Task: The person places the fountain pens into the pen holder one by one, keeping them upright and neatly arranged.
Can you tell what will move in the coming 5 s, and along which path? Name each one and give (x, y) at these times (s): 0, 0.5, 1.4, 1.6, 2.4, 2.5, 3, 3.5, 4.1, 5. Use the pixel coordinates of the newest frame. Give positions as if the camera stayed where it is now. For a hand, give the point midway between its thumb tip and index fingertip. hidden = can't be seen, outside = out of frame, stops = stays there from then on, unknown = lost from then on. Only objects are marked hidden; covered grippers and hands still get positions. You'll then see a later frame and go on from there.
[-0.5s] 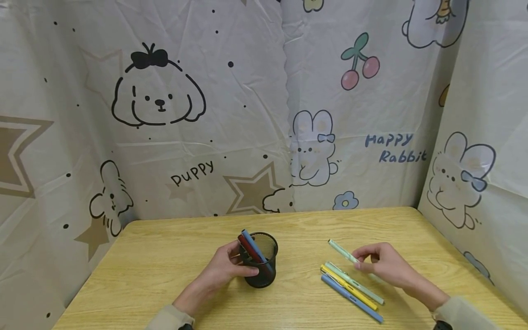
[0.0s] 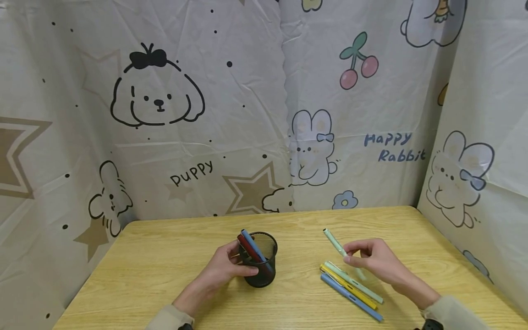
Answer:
light green fountain pen: (345, 255) (328, 248) (291, 236) (285, 232) (268, 229) (267, 229) (261, 236) (257, 243) (256, 246) (253, 257)
right hand: (340, 252) (324, 247) (289, 236) (282, 233) (266, 229) (264, 229) (258, 235) (255, 241) (254, 246) (283, 243)

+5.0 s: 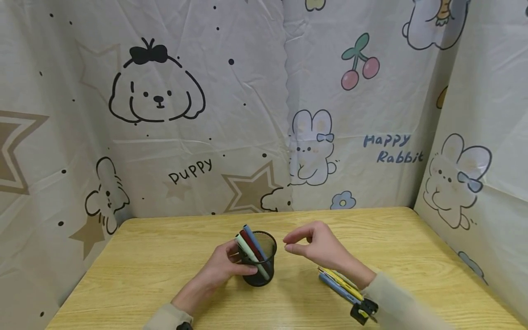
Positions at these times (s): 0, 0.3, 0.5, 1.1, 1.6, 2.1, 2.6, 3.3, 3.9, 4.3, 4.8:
right hand: (283, 242) (309, 251) (323, 256) (342, 270) (350, 273) (350, 275) (350, 278) (355, 274) (353, 276) stops

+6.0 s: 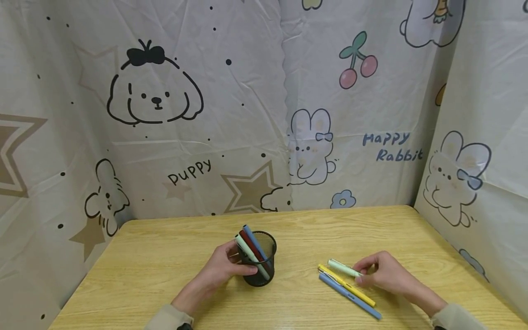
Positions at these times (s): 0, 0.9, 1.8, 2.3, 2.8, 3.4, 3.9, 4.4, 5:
light green fountain pen: (358, 274) (352, 267) (336, 258) (322, 251) (304, 241) (285, 225) (277, 218) (267, 222) (264, 230)
right hand: (352, 274) (345, 265) (330, 255) (317, 248) (299, 239) (282, 227) (276, 220) (265, 221) (261, 227)

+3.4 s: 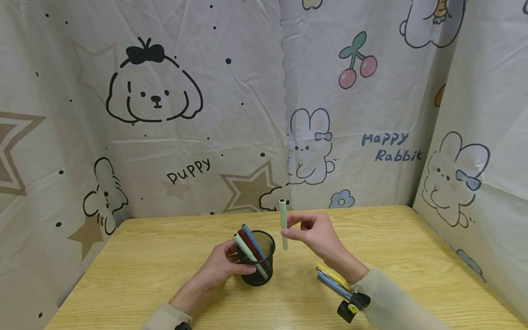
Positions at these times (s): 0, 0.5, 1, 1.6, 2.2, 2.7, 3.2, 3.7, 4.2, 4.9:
light green fountain pen: (284, 225) (276, 217) (266, 221) (263, 230) (263, 235) (261, 242) (258, 249) stops
right hand: (281, 227) (275, 220) (264, 221) (260, 227) (261, 232) (263, 235) (285, 238) (313, 251) (333, 259) (347, 268)

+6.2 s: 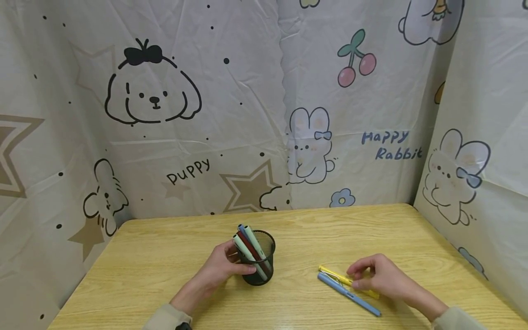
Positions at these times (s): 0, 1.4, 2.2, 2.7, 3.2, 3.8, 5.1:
yellow fountain pen: (350, 282) (353, 281) (354, 281) (355, 280) (355, 279) (352, 273) (343, 260)
right hand: (347, 277) (348, 278) (348, 278) (349, 280) (349, 279) (347, 272) (336, 257)

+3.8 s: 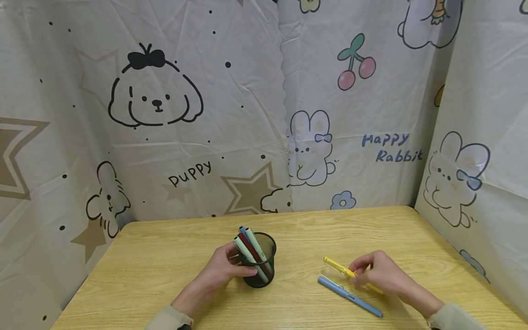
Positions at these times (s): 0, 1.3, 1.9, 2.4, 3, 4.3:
yellow fountain pen: (353, 275) (343, 262) (335, 254) (327, 252) (316, 247) (277, 224)
right hand: (348, 274) (337, 259) (330, 252) (322, 250) (312, 248) (275, 224)

